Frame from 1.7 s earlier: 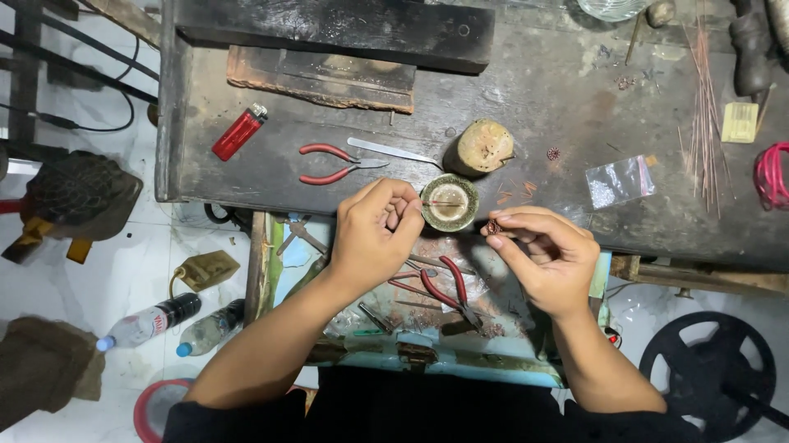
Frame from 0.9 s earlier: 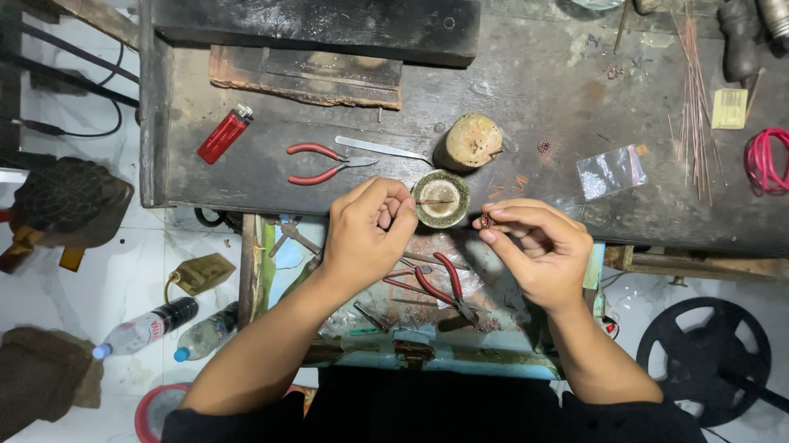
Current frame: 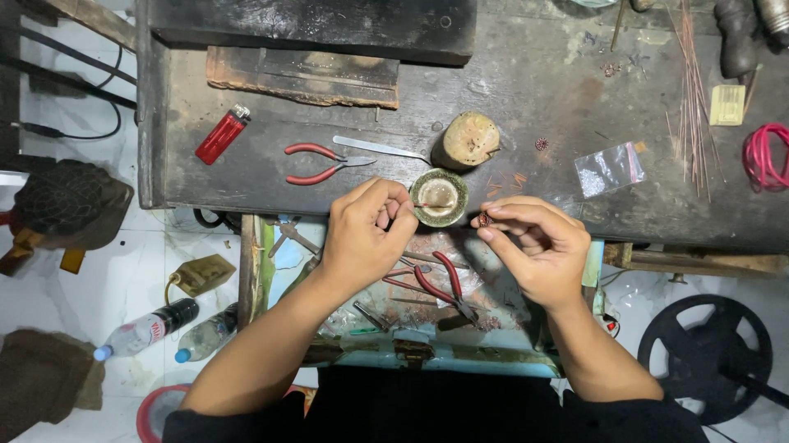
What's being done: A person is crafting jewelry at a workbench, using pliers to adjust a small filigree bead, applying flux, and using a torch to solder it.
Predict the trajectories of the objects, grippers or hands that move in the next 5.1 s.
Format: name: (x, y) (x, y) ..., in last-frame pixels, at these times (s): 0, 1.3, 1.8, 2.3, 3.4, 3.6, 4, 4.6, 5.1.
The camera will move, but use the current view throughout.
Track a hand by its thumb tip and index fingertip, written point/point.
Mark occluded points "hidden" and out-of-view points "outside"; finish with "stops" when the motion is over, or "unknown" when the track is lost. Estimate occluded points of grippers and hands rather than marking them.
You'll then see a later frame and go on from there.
thin flux applicator stick: (427, 206) (420, 205) (424, 206) (423, 207) (443, 223) (443, 223) (443, 225) (422, 205) (428, 197)
left hand: (404, 205)/(405, 213) (402, 204)/(401, 211) (402, 205)/(401, 212) (402, 204)/(403, 212) (419, 221)/(421, 221) (420, 220)/(423, 220) (419, 221)/(424, 221) (403, 201)/(404, 205) (403, 199)/(404, 205)

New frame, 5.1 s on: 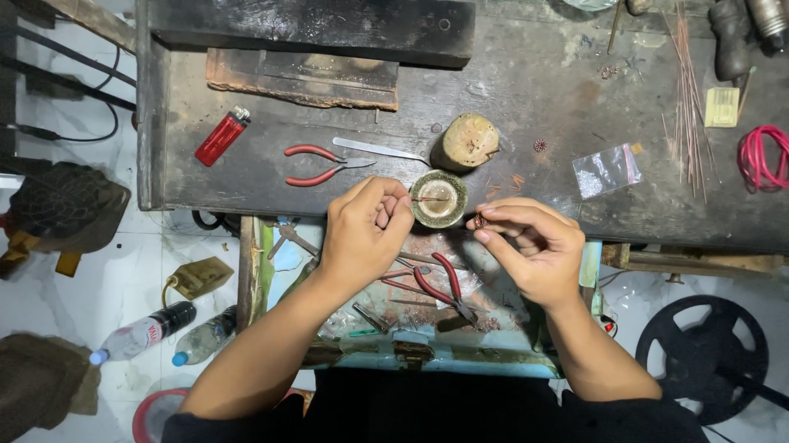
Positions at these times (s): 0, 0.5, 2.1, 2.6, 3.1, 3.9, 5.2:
thin flux applicator stick: (427, 198) (425, 207) (446, 223) (445, 225) (445, 226) (427, 196) (425, 207)
left hand: (402, 200)/(403, 206) (404, 205)/(403, 213) (423, 222)/(425, 224) (421, 224)/(425, 226) (422, 224)/(426, 226) (403, 196)/(404, 202) (405, 206)/(404, 213)

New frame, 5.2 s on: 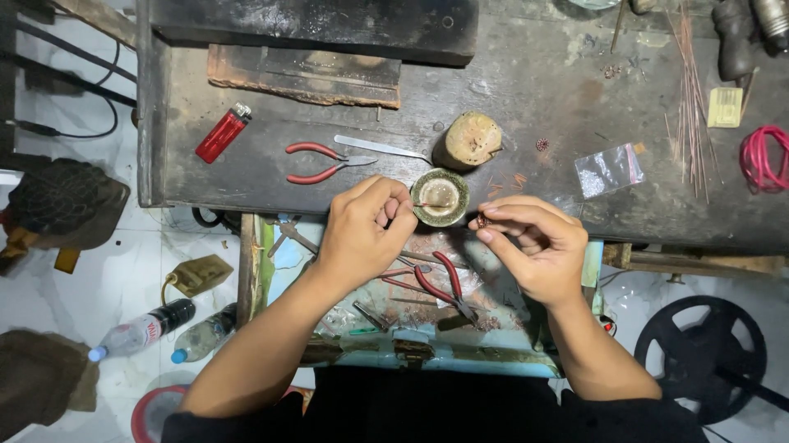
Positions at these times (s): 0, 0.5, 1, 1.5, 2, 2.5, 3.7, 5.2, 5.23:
small copper filigree bead: (482, 220) (482, 219) (482, 223) (481, 224) (481, 223) (481, 224) (480, 223) (490, 151) (499, 152)
thin flux applicator stick: (427, 206) (428, 206) (446, 223) (447, 224) (448, 223) (448, 224) (426, 206) hidden hidden
left hand: (406, 204)/(405, 211) (406, 205)/(406, 213) (421, 221)/(424, 228) (424, 223)/(425, 227) (424, 221)/(427, 226) (423, 222)/(427, 226) (407, 204)/(409, 209) (496, 174)/(497, 155) (503, 174)/(506, 152)

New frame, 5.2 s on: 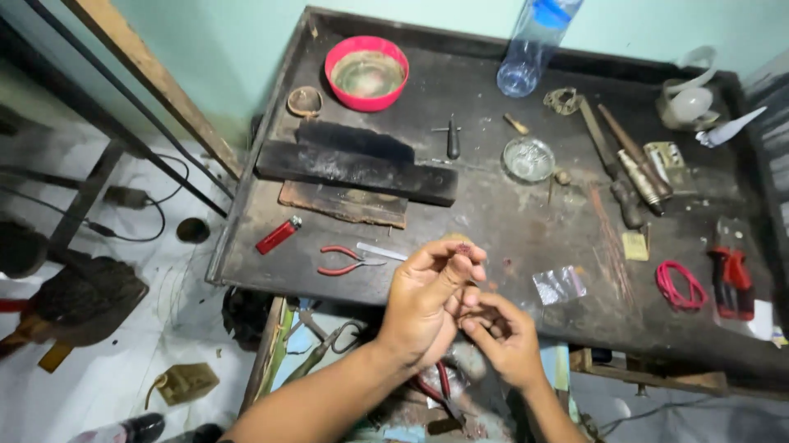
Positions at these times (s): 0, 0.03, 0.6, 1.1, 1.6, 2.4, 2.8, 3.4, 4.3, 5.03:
small copper filigree bead: (462, 249) (467, 248) (492, 247) (495, 240) (489, 240) (498, 265) (511, 315) (448, 239) (390, 171) (389, 169)
left hand: (466, 262)/(467, 252) (469, 260)/(472, 250) (485, 257)/(505, 265) (484, 244)/(524, 263) (482, 249)/(513, 251) (505, 275)/(493, 256) (507, 316)/(509, 309) (464, 282)/(463, 270) (385, 173)/(386, 169) (378, 183)/(384, 163)
right hand: (466, 324)/(469, 301) (468, 323)/(471, 302) (476, 319)/(498, 325) (477, 320)/(493, 325) (475, 318)/(488, 319) (505, 327)/(505, 298) (504, 331)/(513, 299) (490, 329)/(494, 288) (479, 319)/(481, 283) (468, 328)/(472, 302)

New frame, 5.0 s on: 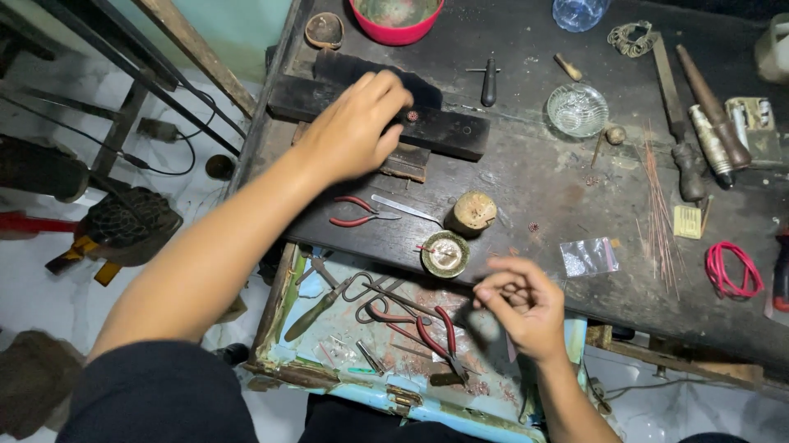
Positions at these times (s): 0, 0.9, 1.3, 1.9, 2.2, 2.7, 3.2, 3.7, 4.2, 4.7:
metal soldering torch: hidden hidden hidden hidden (147, 110) (106, 164) (209, 236) (380, 231) (455, 232) (434, 231)
red lighter: (292, 178) (292, 178) (292, 178) (292, 178) (292, 178) (292, 178) (292, 178) (298, 170) (322, 167) (424, 176)
light blue workbench drawer: (409, 345) (382, 332) (400, 296) (420, 288) stops
left hand: (397, 129)/(405, 107) (350, 402)/(357, 394) (383, 327)/(364, 304) (277, 120)/(286, 114) (154, 105)/(174, 105) (127, 203)/(158, 203) (227, 264)/(248, 254) (297, 206)/(297, 181) (308, 177)/(309, 147) (419, 152)/(429, 186)

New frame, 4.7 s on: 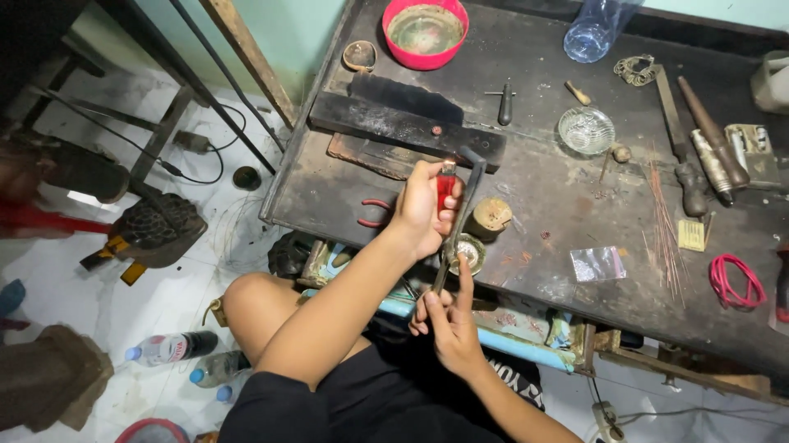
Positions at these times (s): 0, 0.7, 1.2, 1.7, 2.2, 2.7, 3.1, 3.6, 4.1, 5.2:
metal soldering torch: (452, 236) (449, 227) (445, 219) (398, 201) (405, 192) (408, 191) (408, 190) (404, 192) (396, 186) (395, 185)
red lighter: (445, 187) (429, 189) (326, 192) (314, 188) stops
left hand: (443, 165)/(451, 195) (427, 167)/(437, 196) (339, 189)/(320, 174) (389, 236)/(391, 216) (395, 223)/(393, 195) (396, 228)/(397, 203) (394, 231)/(397, 204) (391, 227)/(395, 202) (385, 221)/(386, 196) (378, 223)/(388, 192)
right hand: (429, 300)/(461, 255) (423, 289)/(462, 244) (422, 276)/(458, 230) (366, 310)/(406, 244) (369, 320)/(370, 321) (429, 319)/(422, 310) (437, 321)/(436, 312) (446, 314)/(443, 309) stops

